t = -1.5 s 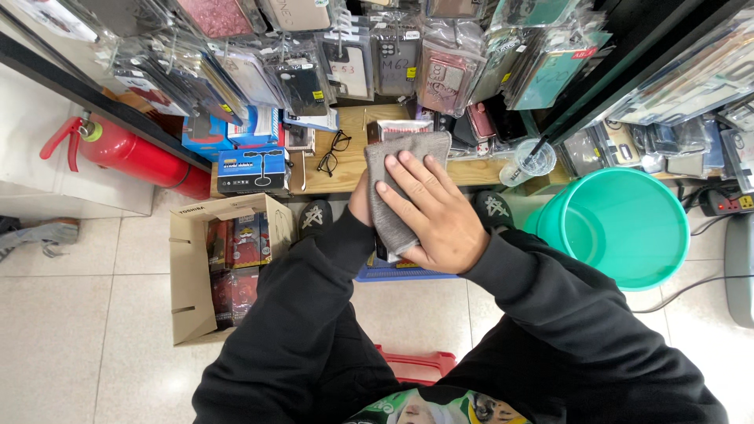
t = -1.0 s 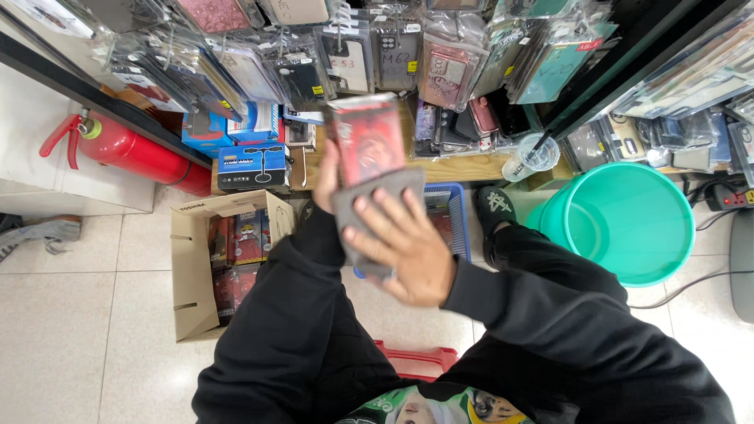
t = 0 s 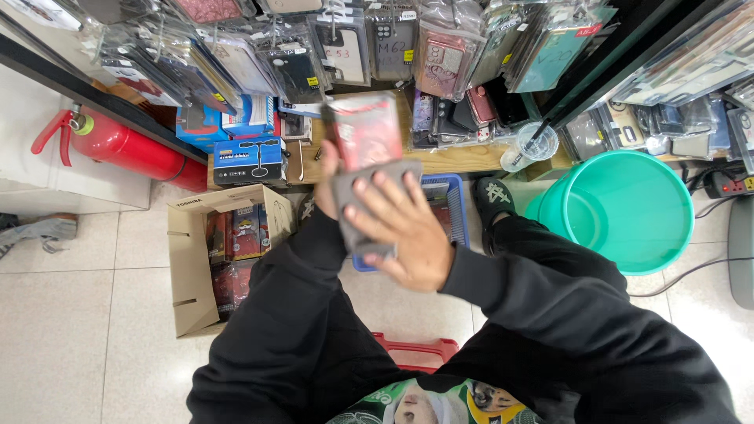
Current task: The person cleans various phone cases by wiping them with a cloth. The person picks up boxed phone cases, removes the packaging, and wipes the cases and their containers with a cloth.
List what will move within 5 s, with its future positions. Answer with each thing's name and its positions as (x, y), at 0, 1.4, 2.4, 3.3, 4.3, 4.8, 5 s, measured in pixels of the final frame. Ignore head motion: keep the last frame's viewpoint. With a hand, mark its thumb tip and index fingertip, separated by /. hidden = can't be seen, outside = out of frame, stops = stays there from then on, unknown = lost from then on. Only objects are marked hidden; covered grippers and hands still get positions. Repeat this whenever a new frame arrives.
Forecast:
gray cleaning cloth: (375, 206) (459, 148) (404, 224) (419, 188) (454, 165) (435, 198) (446, 185)
red and black product box: (370, 165) (412, 204) (299, 145) (364, 168) (364, 140) (365, 157) (375, 165)
left hand: (318, 147)/(386, 135) (384, 190)/(413, 152) (251, 121)/(284, 98) (327, 153)/(329, 136) (394, 175)/(358, 134) (405, 180)/(373, 141) (411, 184)/(380, 147)
right hand: (365, 263)/(345, 211) (467, 143)/(433, 136) (431, 188)/(431, 195) (412, 207)/(402, 152) (471, 126)/(445, 109) (415, 132)/(399, 126) (450, 135)/(430, 126)

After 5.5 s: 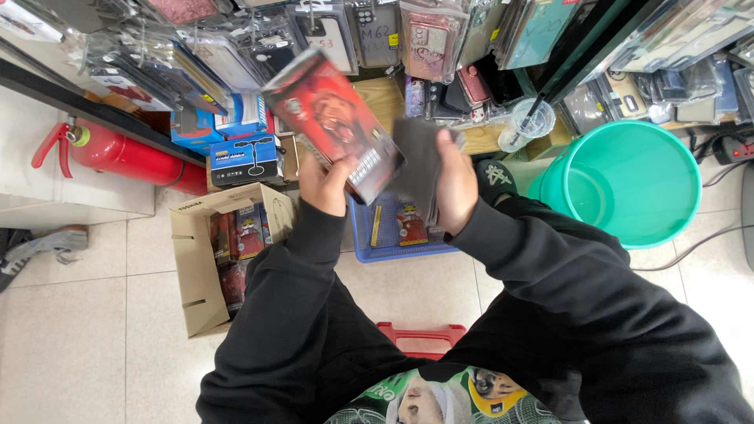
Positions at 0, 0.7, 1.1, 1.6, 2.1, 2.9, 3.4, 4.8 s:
gray cleaning cloth: (418, 163) (440, 112) (372, 195) (423, 120) (374, 181) (406, 120) (364, 191) (434, 144)
red and black product box: (335, 126) (415, 180) (366, 138) (398, 196) (380, 147) (402, 192) (344, 129) (334, 126)
left hand: (353, 156)/(338, 136) (408, 193)/(412, 168) (344, 145)/(339, 123) (389, 169)/(376, 130) (368, 163)/(359, 130) (410, 194)/(407, 149) (312, 134)/(361, 122) (313, 110)/(318, 115)
right hand: (425, 132)/(410, 128) (444, 123)/(438, 74) (404, 263)/(361, 217) (413, 196)/(393, 131) (389, 249)/(357, 202) (402, 188)/(381, 129) (354, 254)/(334, 206) (452, 110)/(447, 116)

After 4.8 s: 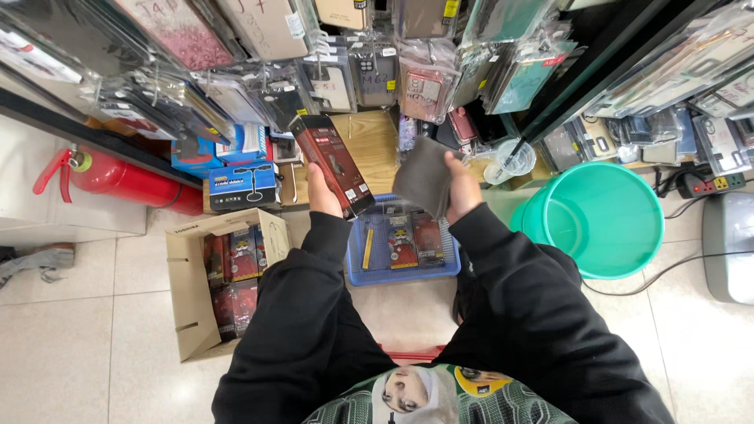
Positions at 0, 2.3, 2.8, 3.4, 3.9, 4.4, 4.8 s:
gray cleaning cloth: (424, 177) (588, 276) stops
red and black product box: (333, 165) (342, 233) (341, 206) (404, 283) (416, 223) (398, 150) (410, 154)
left hand: (315, 152)/(318, 153) (312, 225)/(311, 207) (319, 210)/(328, 192) (395, 280)/(404, 244) (420, 253)/(380, 200) (400, 176)/(376, 121) (412, 179)/(395, 129)

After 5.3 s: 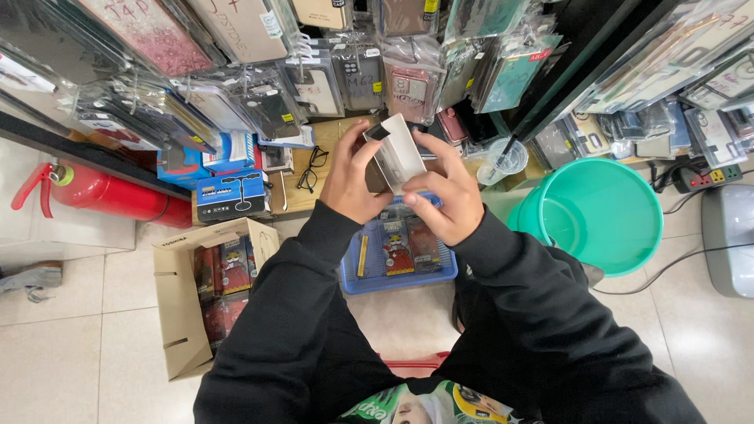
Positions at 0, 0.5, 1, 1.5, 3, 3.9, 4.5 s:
red and black product box: (392, 159) (373, 174) (373, 172) (355, 178) (369, 222) hidden hidden
white sleeve with handwriting: hidden hidden hidden (423, 143) (433, 149) (402, 213) (403, 227)
left hand: (390, 181)/(380, 139) (400, 177)/(374, 175) (397, 181)/(422, 170) (378, 190)/(385, 142) (386, 231)/(352, 214) (384, 185)/(433, 206) (385, 202)/(433, 217)
right hand: (408, 190)/(404, 187) (405, 204)/(397, 192) (408, 185)/(402, 181) (472, 125)/(467, 130) (473, 131)/(474, 123) (420, 181)/(420, 165) (443, 165)/(443, 161)

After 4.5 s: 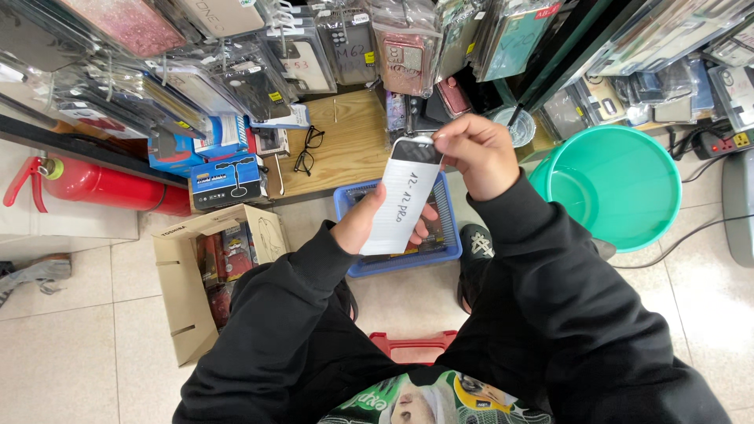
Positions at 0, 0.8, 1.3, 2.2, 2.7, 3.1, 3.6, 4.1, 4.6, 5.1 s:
white sleeve with handwriting: (398, 208) (424, 258) (390, 229) (323, 172) (306, 168) (299, 172) (322, 160) (321, 162) (360, 173) (374, 197)
black glass screen protector: (415, 153) (489, 141) (392, 238) (339, 192) (320, 190) (314, 190) (332, 177) (331, 180) (367, 191) (381, 212)
clear plastic cup with straw: (515, 127) (515, 127) (515, 127) (524, 128) (682, 120) (541, 124) (505, 130) (504, 133) (493, 139) (493, 139)
left hand: (377, 183)/(429, 197) (407, 228)/(458, 257) (353, 196)/(421, 217) (295, 165)/(359, 163) (274, 168)/(327, 149) (267, 167)/(328, 157) (286, 150)/(351, 148) (288, 149)/(351, 149) (329, 153)/(389, 157) (344, 170)/(406, 177)
right hand: (438, 140)/(438, 137) (557, 68)/(500, 70) (398, 165)/(370, 162) (521, 132)/(550, 112) (736, 120)/outside (537, 136)/(570, 128) (495, 148)/(520, 140) (497, 159)/(527, 127) (498, 103)/(508, 132) (400, 203)/(387, 142)

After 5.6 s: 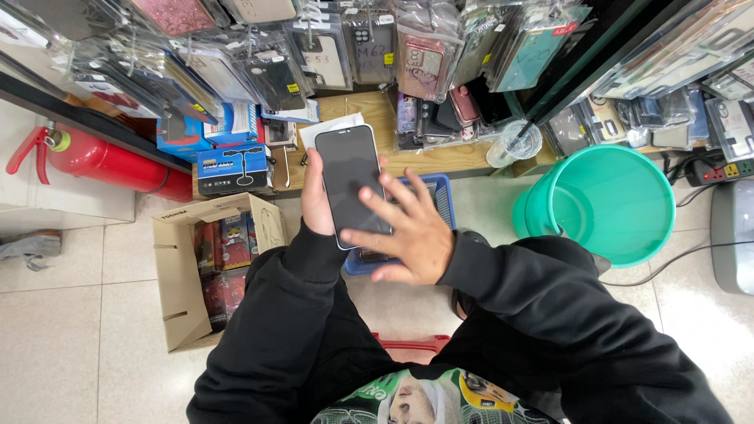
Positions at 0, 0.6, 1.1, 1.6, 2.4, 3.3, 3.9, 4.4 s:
white sleeve with handwriting: (345, 168) (388, 206) (350, 178) (392, 209) (372, 191) (383, 206) (372, 183) (310, 157)
black glass screen protector: (353, 186) (389, 223) (359, 195) (391, 227) (376, 207) (388, 221) (380, 202) (328, 175)
left hand: (307, 146)/(374, 144) (347, 179)/(409, 187) (314, 161)/(385, 164) (362, 188)/(415, 195) (334, 161)/(399, 167) (365, 200)/(408, 198) (345, 169)/(394, 168) (277, 145)/(343, 132)
right hand: (373, 282)/(342, 236) (414, 223)/(383, 176) (379, 293)/(341, 261) (420, 227)/(386, 175) (383, 279)/(345, 244) (414, 218)/(394, 162) (410, 209)/(396, 145) (392, 251)/(363, 195)

